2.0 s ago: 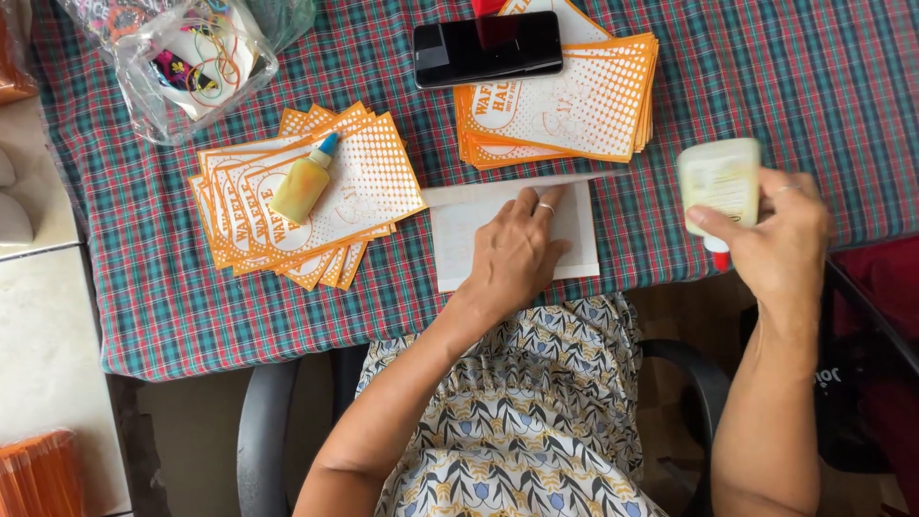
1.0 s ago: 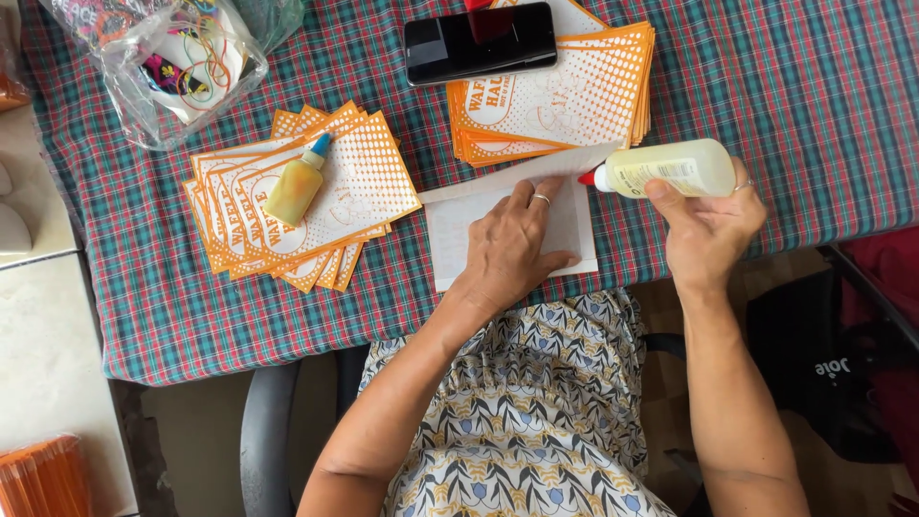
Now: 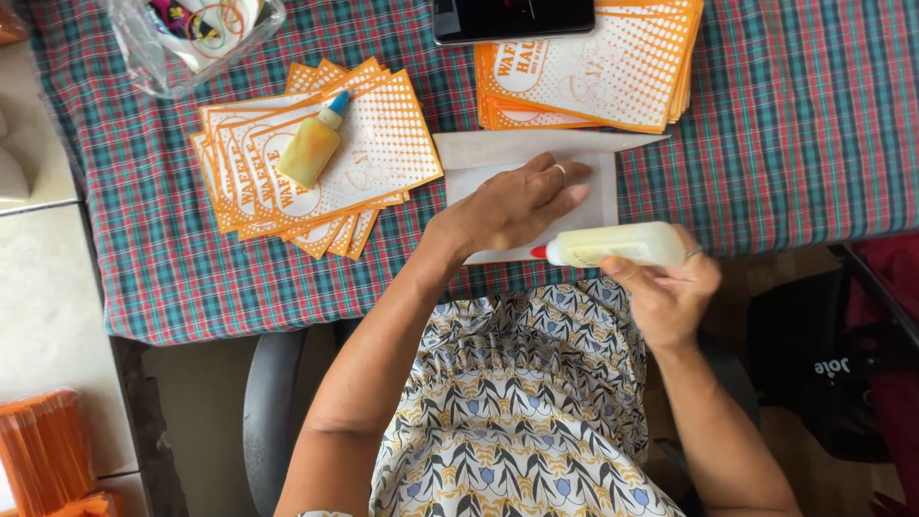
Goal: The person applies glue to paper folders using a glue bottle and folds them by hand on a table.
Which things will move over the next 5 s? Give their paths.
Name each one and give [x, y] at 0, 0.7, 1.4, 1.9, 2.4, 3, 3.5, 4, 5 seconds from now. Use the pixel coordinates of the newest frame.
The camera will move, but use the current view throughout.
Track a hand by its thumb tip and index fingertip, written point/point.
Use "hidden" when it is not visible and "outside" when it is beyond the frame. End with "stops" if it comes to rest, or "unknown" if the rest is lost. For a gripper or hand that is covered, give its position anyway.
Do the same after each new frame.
large glue bottle with red tip: [615, 247] [745, 181] [699, 185] [708, 174] stops
small yellow glue bottle with blue tip: [313, 145] [313, 145] [313, 145] [313, 145] [313, 145] [313, 145] [320, 136] [166, 122] [304, 147]
orange and white paper folder: [531, 204] [531, 206] [534, 205] [532, 207] [533, 206] [535, 207] [516, 271] [326, 157] [344, 150]
orange and white paper folder: [589, 69] [589, 69] [589, 69] [589, 69] [589, 69] [589, 69] [589, 69] [589, 69] [537, 221]
left hand: [585, 185]/[585, 171] [587, 253]/[590, 236] [486, 262]/[491, 250] [489, 260]/[487, 250] [521, 260]/[485, 244] [455, 214]/[457, 158] [337, 160]/[292, 109] [211, 142]/[134, 112] [521, 241]/[526, 205]
right hand: [606, 260]/[632, 241] [746, 190]/[780, 162] [704, 170]/[729, 141] [603, 244]/[595, 238] [608, 256]/[608, 163] [610, 257]/[609, 159] [573, 282]/[512, 264] [331, 232]/[324, 156] [600, 263]/[576, 224]

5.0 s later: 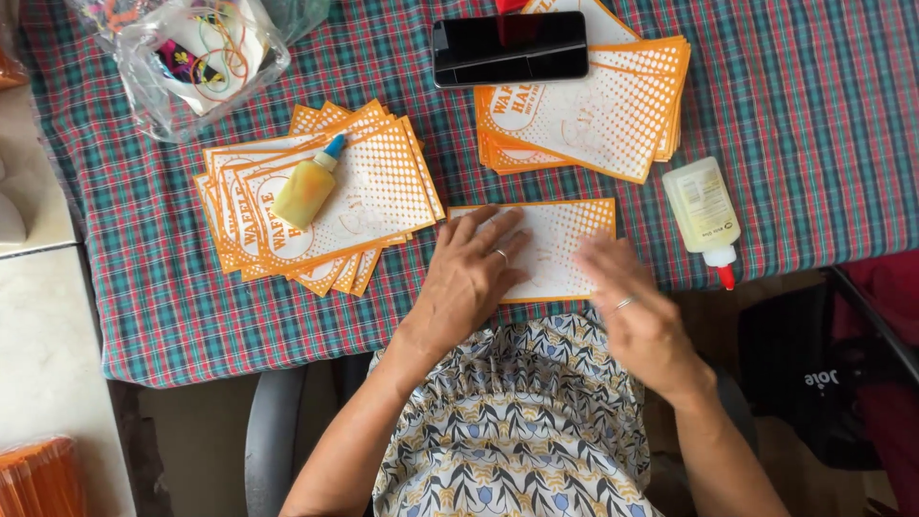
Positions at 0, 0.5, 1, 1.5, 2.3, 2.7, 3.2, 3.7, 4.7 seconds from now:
large glue bottle with red tip: [702, 213] [702, 213] [702, 213] [757, 217] [695, 200] [697, 261] [648, 284] [536, 291] [716, 218]
orange and white paper folder: [534, 251] [542, 249] [536, 246] [529, 240] [529, 241] [528, 239] [529, 239] [530, 231] [532, 243]
left hand: [520, 273]/[525, 238] [526, 234]/[525, 230] [582, 289]/[591, 279] [586, 261]/[577, 200] [591, 270]/[576, 198] [593, 275]/[575, 199] [583, 244]/[579, 210] [566, 211]/[563, 235] [491, 299]/[500, 291]
right hand: [598, 294]/[574, 258] [649, 268]/[611, 267] [676, 226]/[668, 209] [723, 223]/[763, 223] [673, 205]/[717, 190] [676, 271]/[713, 254] [627, 294]/[661, 273] [533, 307]/[555, 276] [609, 280]/[610, 275]

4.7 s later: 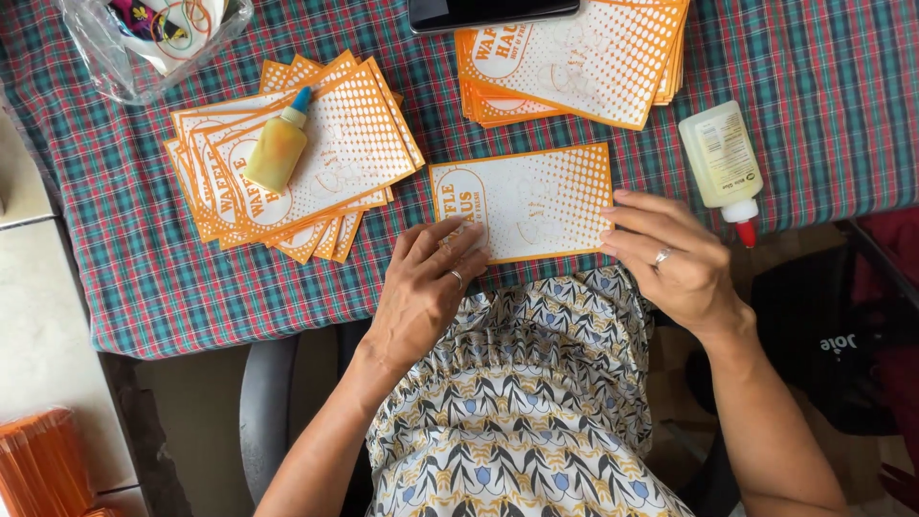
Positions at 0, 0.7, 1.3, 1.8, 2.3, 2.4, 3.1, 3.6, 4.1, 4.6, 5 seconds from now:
orange and white paper folder: [521, 203] [519, 206] [523, 210] [515, 209] [511, 239] [515, 271] [319, 155] stops
orange and white paper folder: [570, 57] [570, 57] [570, 57] [570, 57] [570, 57] [570, 57] [570, 57] [554, 145] [544, 200] [555, 193] [545, 205]
left hand: [478, 262]/[487, 253] [476, 265]/[483, 253] [454, 201]/[432, 167] [495, 212]/[430, 163] [404, 196]/[378, 166] [334, 170]/[278, 129] [296, 177]/[254, 138] [440, 164]/[443, 143] [529, 226]/[529, 200] [580, 242]/[557, 203] [588, 213]/[575, 210]
right hand: [603, 239]/[604, 233] [575, 243]/[583, 154] [576, 248]/[582, 153] [534, 265]/[568, 157] [532, 289]/[502, 241] [568, 279]/[514, 260] [410, 173]/[405, 100] [604, 219]/[547, 188] [687, 234]/[638, 203] [636, 215]/[600, 209] [717, 191]/[776, 130]

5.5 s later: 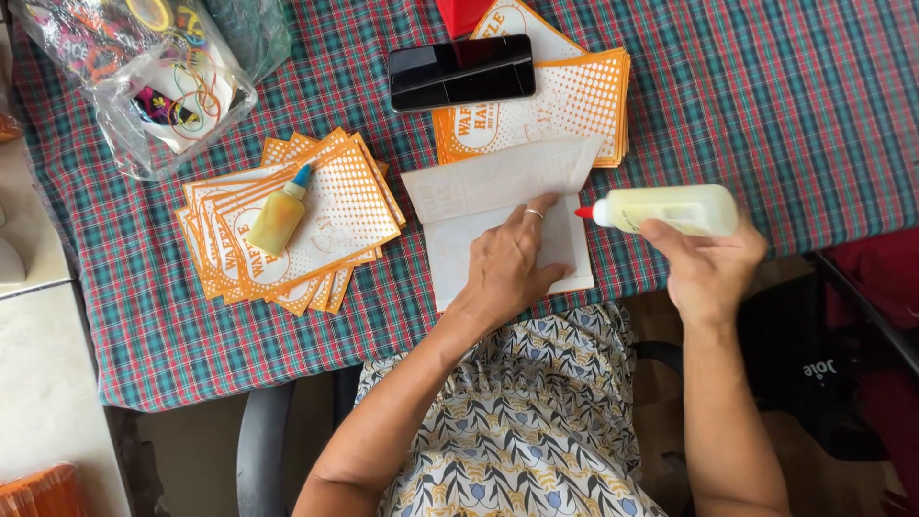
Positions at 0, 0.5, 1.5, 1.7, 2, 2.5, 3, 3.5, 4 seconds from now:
large glue bottle with red tip: [666, 211] [653, 197] [664, 281] [610, 289] [525, 302] [686, 225] [657, 203] stops
left hand: [567, 269]/[552, 197] [570, 280]/[554, 200] [563, 260]/[553, 204] [567, 230]/[543, 237] [560, 209]/[563, 218] [546, 312]/[553, 297] [456, 308]/[472, 294] [459, 305]/[468, 302] [466, 304]/[469, 295]
right hand: [647, 220]/[675, 201] [635, 206]/[664, 187] [642, 288]/[669, 275] [595, 299]/[619, 281] [520, 311]/[532, 290] [687, 225]/[727, 203] [614, 247]/[613, 250] [575, 282]/[566, 285] [579, 285]/[566, 206]

